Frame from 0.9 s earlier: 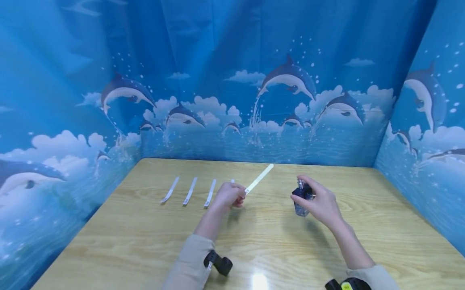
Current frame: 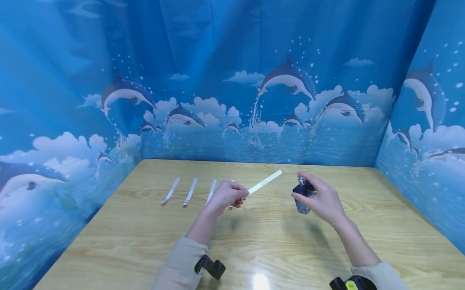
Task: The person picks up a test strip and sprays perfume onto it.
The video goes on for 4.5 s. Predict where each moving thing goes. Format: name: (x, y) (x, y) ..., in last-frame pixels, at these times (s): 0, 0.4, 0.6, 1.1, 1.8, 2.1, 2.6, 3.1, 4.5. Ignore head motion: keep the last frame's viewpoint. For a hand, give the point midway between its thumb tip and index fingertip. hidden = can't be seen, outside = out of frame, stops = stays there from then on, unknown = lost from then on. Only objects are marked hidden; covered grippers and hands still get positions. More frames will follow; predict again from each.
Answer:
white paper test strip: (264, 182) (263, 185) (264, 185) (266, 187) (264, 185) (262, 186) (261, 186) (260, 187) (250, 174)
dark blue perfume bottle: (303, 196) (300, 196) (299, 195) (297, 195) (304, 193) (304, 191) (303, 192) (304, 194) (318, 188)
right hand: (295, 183) (291, 184) (290, 185) (288, 186) (295, 183) (295, 181) (295, 182) (295, 184) (315, 175)

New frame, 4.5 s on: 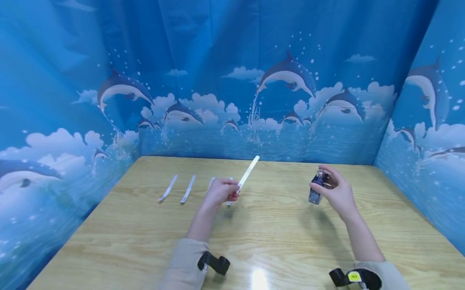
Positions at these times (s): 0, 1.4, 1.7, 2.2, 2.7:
white paper test strip: (248, 172) (257, 189) (254, 188) (252, 192) (252, 192)
dark blue perfume bottle: (317, 187) (320, 190) (316, 195) (314, 198) (314, 199)
left hand: (239, 187) (254, 201) (252, 202) stops
right hand: (314, 173) (320, 179) (316, 184) (313, 189) (314, 190)

